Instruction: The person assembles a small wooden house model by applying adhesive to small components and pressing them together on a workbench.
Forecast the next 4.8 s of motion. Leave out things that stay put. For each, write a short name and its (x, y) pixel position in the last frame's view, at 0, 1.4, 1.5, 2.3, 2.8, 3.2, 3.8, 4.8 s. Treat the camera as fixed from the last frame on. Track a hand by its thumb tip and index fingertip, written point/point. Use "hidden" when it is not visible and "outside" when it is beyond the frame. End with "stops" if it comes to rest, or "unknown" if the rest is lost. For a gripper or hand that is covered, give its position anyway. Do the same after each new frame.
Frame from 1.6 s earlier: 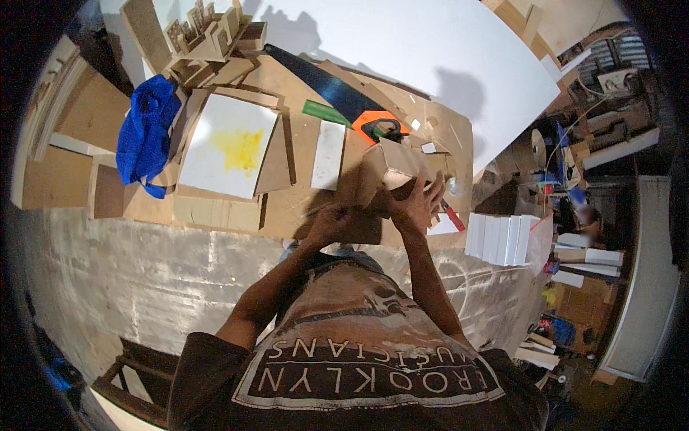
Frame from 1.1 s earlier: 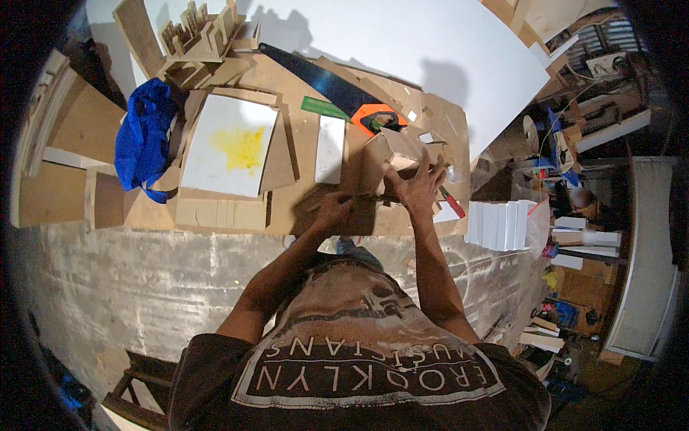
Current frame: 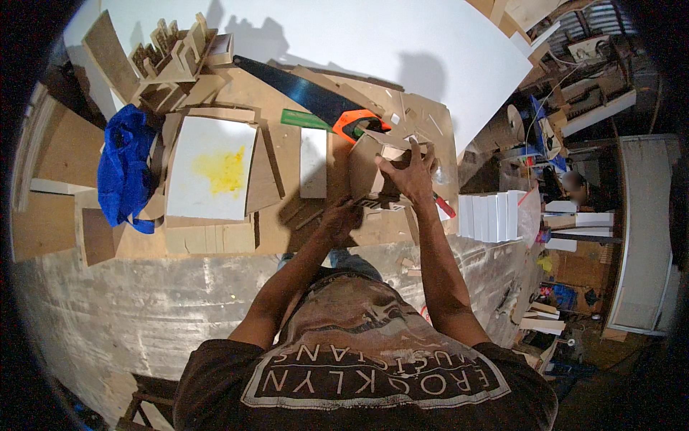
small wooden house model: (379, 170) (379, 175) (379, 176) (365, 176) (368, 175) (371, 177) stops
left hand: (350, 200)/(354, 194) (349, 210)/(343, 197) (342, 211)/(336, 196) (340, 211)/(335, 203) (340, 212)/(337, 205) (350, 218)/(348, 207) (348, 217)/(344, 209) (328, 208)/(319, 180)
right hand: (377, 164)/(414, 139) (393, 171)/(412, 151) (395, 173)/(407, 155) (384, 218)/(386, 209) (387, 212)/(390, 205) (386, 213)/(389, 202) (393, 217)/(391, 207) (418, 172)/(416, 156)

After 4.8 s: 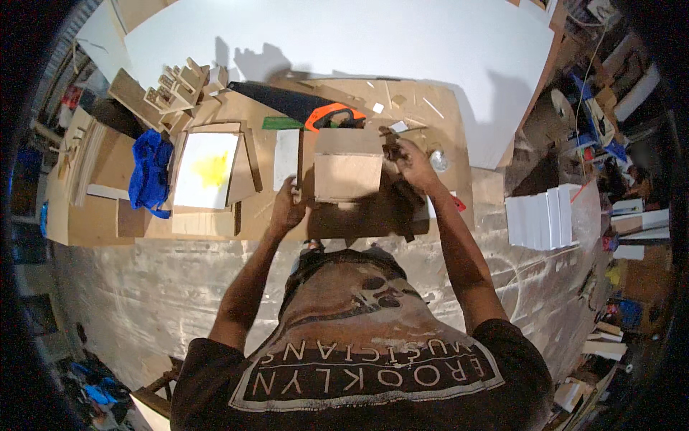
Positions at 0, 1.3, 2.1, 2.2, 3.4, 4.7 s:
left hand: (306, 200)/(297, 173) (354, 208)/(355, 206) (353, 208)/(355, 208) (354, 208)/(355, 208) (327, 241)/(328, 235) (356, 217)/(353, 196)
right hand: (395, 156)/(394, 140) (342, 130)/(351, 134) (339, 128)/(349, 132) (338, 128)/(349, 133) (412, 253)/(412, 253) (391, 264)/(396, 250)

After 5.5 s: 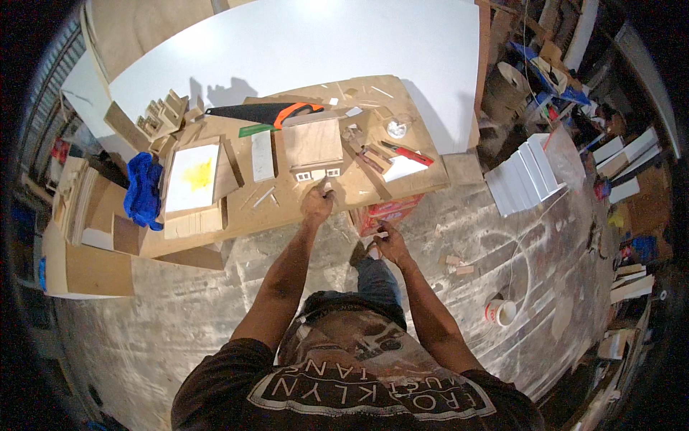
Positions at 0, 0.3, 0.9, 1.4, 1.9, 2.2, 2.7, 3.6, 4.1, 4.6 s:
left hand: (334, 194)/(326, 177) (319, 199)/(316, 190) (257, 179)/(251, 150) (270, 245)/(252, 231) (264, 237)/(256, 235) (276, 164)/(256, 143) (298, 153)/(290, 124) (304, 190)/(298, 174) (300, 183)/(300, 171) (301, 182)/(302, 170)
right hand: (374, 236)/(378, 222) (375, 225)/(376, 218) (362, 196)/(367, 194) (382, 192)/(385, 192) (375, 186)/(379, 186) (342, 133)/(348, 112) (330, 138)/(329, 118) (320, 143)/(310, 116) stops

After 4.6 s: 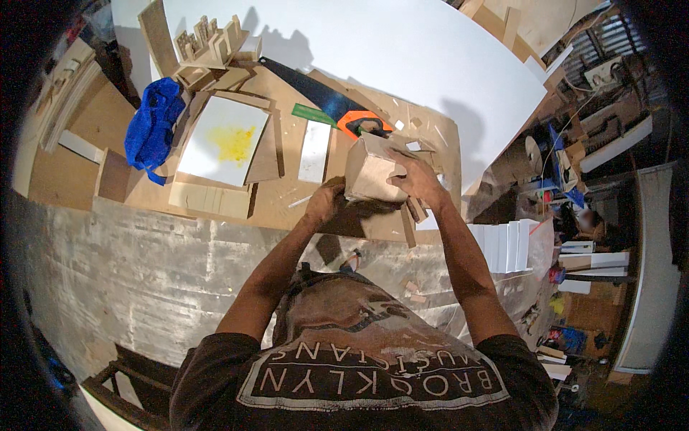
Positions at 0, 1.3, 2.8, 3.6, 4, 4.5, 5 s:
left hand: (343, 197)/(348, 186) (281, 221)/(279, 216) (358, 232)/(364, 215) (347, 228)/(347, 218) (297, 201)/(294, 184) (333, 202)/(336, 190) (309, 199)/(311, 191)
right hand: (391, 181)/(389, 150) (393, 295)/(398, 299) (394, 305)/(399, 311) (392, 306)/(393, 313) (387, 300)/(389, 304) (374, 265)/(376, 267) (354, 244)/(353, 249)

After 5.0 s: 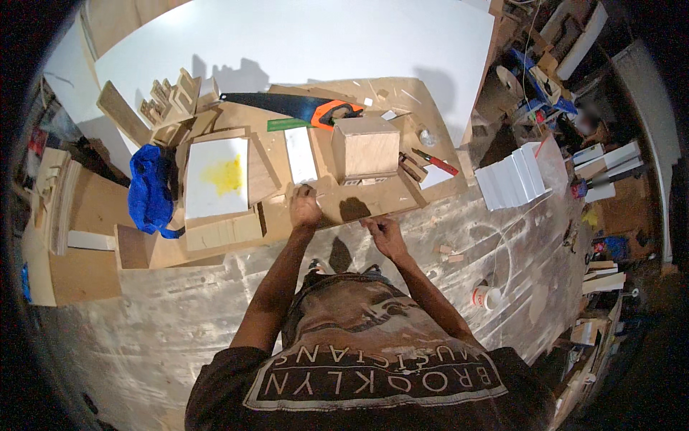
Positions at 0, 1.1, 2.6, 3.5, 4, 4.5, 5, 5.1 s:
thin plywood panel with one white face: (435, 176) (435, 176) (435, 176) (435, 176) (432, 176) (444, 185) (397, 211) (380, 196)
left hand: (314, 199)/(313, 192) (350, 225)/(348, 224) (285, 208)/(281, 208) (274, 199)/(269, 213) (325, 246)/(324, 253) (340, 228)/(337, 232) (372, 203)/(373, 209) (356, 197)/(358, 205)
right hand: (368, 222)/(370, 228) (362, 242)/(345, 231) (411, 226)/(412, 238) (449, 175)/(451, 164) (438, 182)/(434, 166) (464, 191)/(460, 187) (403, 210)/(406, 207) (397, 191)/(397, 192)

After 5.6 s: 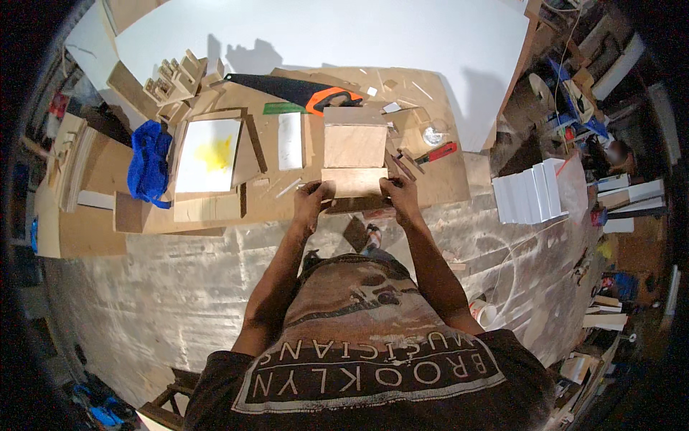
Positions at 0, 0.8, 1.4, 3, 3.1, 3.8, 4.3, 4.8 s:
thin plywood panel with one white face: (354, 182) (354, 182) (358, 224) (456, 181) (458, 179) (446, 180) stops
white board with yellow stain: (208, 155) (208, 155) (208, 155) (208, 155) (208, 155) (208, 155) (225, 156) (209, 155)
left hand: (326, 184)/(330, 185) (315, 182)/(324, 182) (330, 229)/(329, 224) (329, 241)/(324, 241) (326, 240)/(320, 239) (198, 182)/(181, 184) (179, 164)/(175, 164) (176, 168)/(172, 170)
right hand: (382, 180)/(383, 181) (390, 176)/(384, 177) (389, 218)/(390, 214) (468, 182)/(464, 178) (468, 181)/(464, 177) (456, 220)/(462, 231) (388, 257)/(396, 263) (418, 269)/(422, 277)

